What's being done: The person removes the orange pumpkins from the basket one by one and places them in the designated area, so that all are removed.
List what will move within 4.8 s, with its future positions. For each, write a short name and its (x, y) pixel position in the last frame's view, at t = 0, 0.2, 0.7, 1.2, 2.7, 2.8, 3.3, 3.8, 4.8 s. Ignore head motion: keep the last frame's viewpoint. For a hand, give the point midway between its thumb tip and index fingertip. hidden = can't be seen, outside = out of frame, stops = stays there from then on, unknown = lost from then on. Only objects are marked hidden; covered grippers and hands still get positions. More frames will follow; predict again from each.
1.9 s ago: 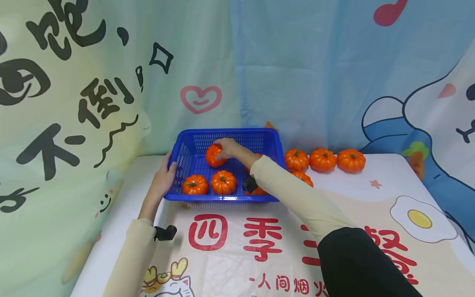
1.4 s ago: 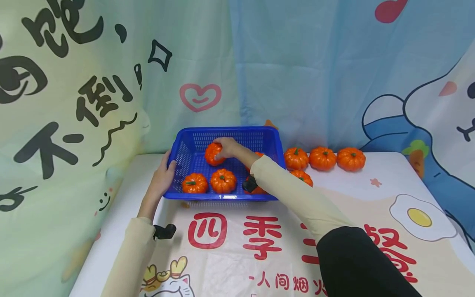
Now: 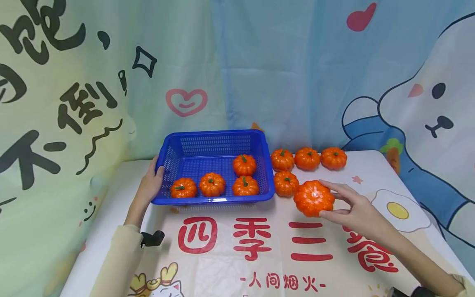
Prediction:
small orange pumpkin: (314, 198) (318, 194) (329, 166) (328, 165) (325, 169) (325, 169) (327, 170) (328, 170) (324, 174)
right hand: (322, 192) (327, 188) (334, 160) (334, 160) (329, 164) (329, 164) (328, 164) (331, 164) (327, 167)

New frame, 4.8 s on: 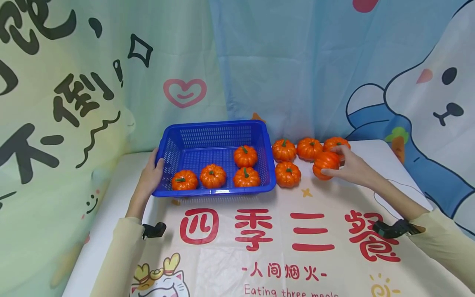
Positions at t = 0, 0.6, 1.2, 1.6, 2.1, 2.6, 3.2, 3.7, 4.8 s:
small orange pumpkin: (327, 166) (321, 168) (316, 173) stops
small orange pumpkin: (185, 181) (185, 181) (185, 181) (185, 181) (185, 181) (185, 181) (183, 181) (212, 169) (339, 164)
right hand: (330, 159) (327, 166) (323, 173) (319, 162) (284, 179) (200, 173) (187, 178) (212, 168) (339, 160)

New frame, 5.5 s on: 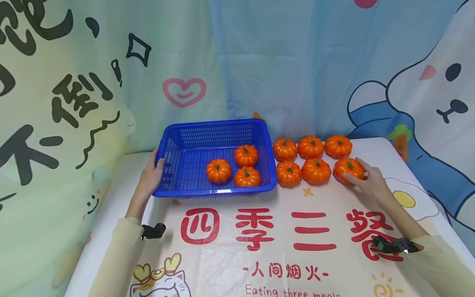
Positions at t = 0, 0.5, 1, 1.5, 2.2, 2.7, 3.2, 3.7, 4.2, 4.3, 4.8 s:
small orange pumpkin: (219, 172) (219, 172) (219, 172) (219, 172) (219, 172) (213, 173) (214, 170) (232, 184) (269, 220) (278, 224) (292, 204)
right hand: (353, 165) (353, 165) (356, 157) (315, 168) (226, 163) (220, 167) (221, 165) (240, 177) (274, 211) (283, 217) (295, 202)

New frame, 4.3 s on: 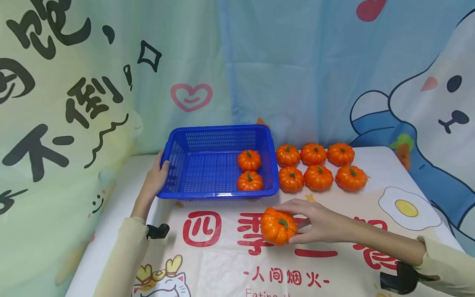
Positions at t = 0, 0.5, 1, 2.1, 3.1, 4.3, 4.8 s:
small orange pumpkin: (279, 226) (293, 208) stops
right hand: (284, 221) (297, 207) (297, 206) (294, 202) (278, 193) (247, 152) (250, 153)

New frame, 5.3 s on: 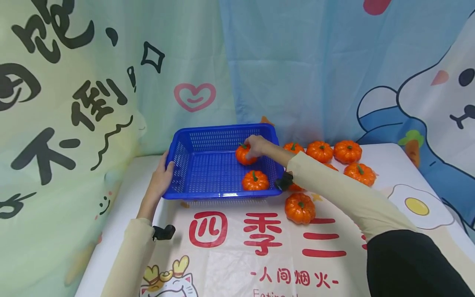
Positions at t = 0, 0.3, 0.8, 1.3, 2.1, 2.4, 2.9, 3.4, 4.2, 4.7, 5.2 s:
small orange pumpkin: (247, 154) (248, 152) (319, 190) (338, 202) (333, 206) stops
small orange pumpkin: (255, 181) (255, 181) (255, 181) (255, 181) (255, 181) (255, 181) (255, 181) (255, 181) (254, 181) (253, 181) (249, 174)
right hand: (251, 151) (256, 150) (327, 189) (344, 201) (341, 200) (340, 196) (313, 203) (293, 198) (256, 176) (252, 179) (250, 171)

